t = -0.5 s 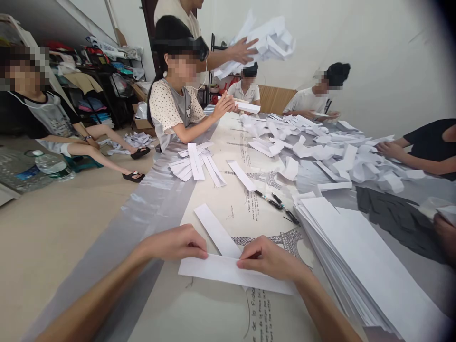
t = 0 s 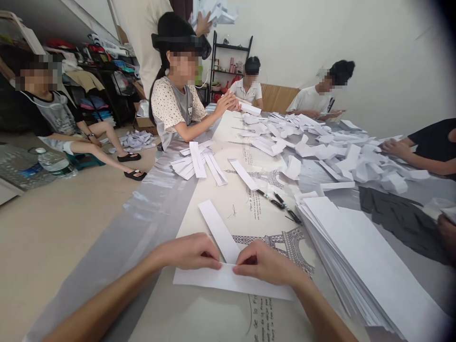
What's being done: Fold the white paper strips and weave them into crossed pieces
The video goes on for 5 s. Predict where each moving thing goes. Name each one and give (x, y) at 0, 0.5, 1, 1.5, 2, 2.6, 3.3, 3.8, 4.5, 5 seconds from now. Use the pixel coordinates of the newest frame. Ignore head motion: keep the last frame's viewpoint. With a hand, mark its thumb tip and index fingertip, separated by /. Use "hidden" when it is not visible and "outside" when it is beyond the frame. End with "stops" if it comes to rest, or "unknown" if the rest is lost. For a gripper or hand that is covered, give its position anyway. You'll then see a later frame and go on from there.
folded white paper strip: (229, 279) (237, 246) (235, 242) (231, 241) (233, 245) stops
left hand: (221, 268)/(202, 271) (199, 225)/(187, 234) (208, 240)/(208, 233) (211, 227)/(207, 231) (209, 225)/(209, 229) (205, 228)/(211, 232) (219, 246)/(214, 229) (214, 249)/(212, 227) (212, 245)/(210, 227) (218, 240)/(215, 224)
right hand: (236, 269)/(249, 280) (264, 243)/(279, 260) (265, 239)/(268, 245) (247, 238)/(248, 249) (246, 241)/(240, 242) (244, 240)/(241, 246) (244, 241)/(241, 248) (245, 240)/(241, 246) (244, 240)/(240, 245) (246, 239)/(248, 246)

